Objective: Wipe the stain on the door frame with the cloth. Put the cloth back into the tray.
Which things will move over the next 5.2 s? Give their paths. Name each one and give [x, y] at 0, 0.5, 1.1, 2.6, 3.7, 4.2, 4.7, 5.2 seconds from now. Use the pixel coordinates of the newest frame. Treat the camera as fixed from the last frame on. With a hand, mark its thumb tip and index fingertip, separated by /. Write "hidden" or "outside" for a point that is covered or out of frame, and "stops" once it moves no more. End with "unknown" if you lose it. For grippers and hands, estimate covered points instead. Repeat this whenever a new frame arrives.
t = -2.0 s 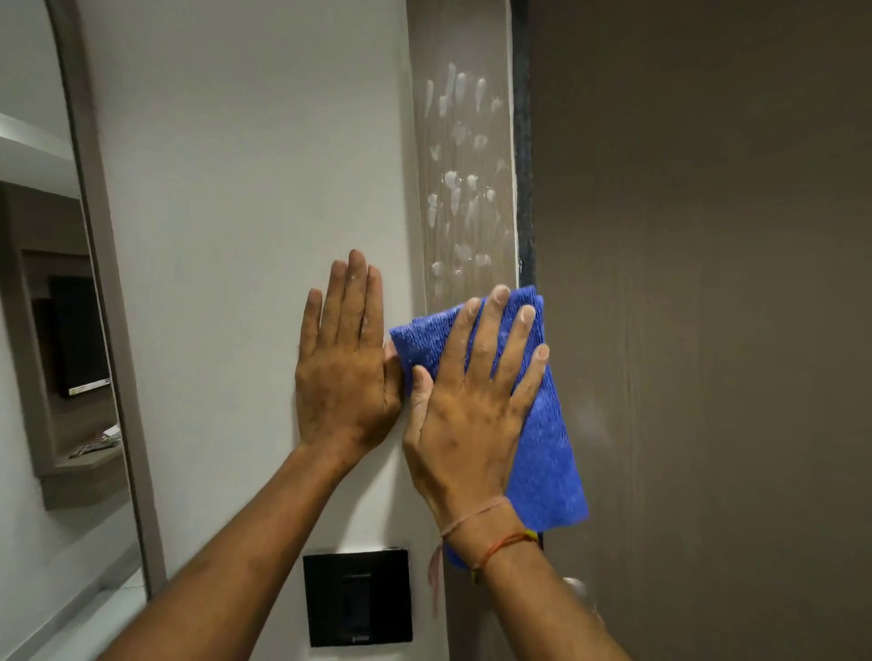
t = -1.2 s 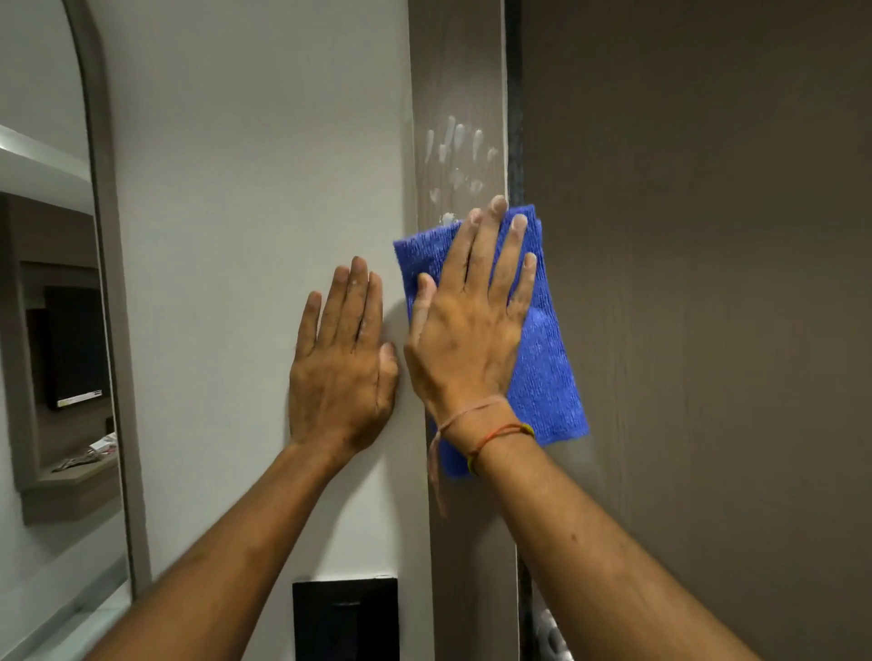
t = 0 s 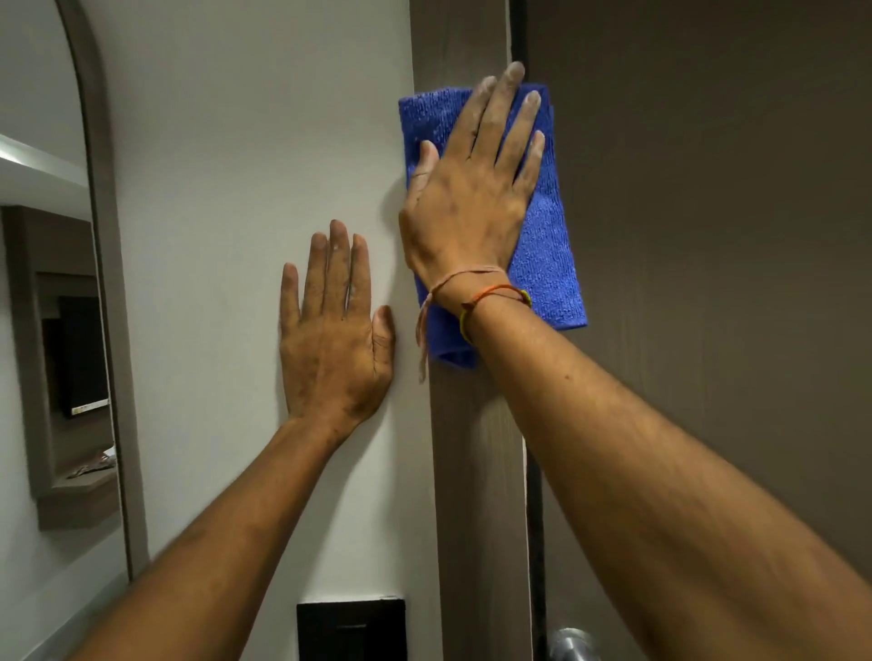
blue cloth: [490, 221] [492, 219] [492, 165] [495, 380] [570, 459] outside hidden hidden
left hand: [379, 305]/[350, 235] [379, 295]/[352, 222] [379, 296]/[353, 224] [374, 299]/[354, 229] [599, 349]/[595, 321] outside unknown
right hand: [431, 142]/[497, 82] [428, 150]/[491, 84] [419, 95]/[477, 24] [406, 336]/[455, 262] [544, 372]/[593, 282] outside unknown

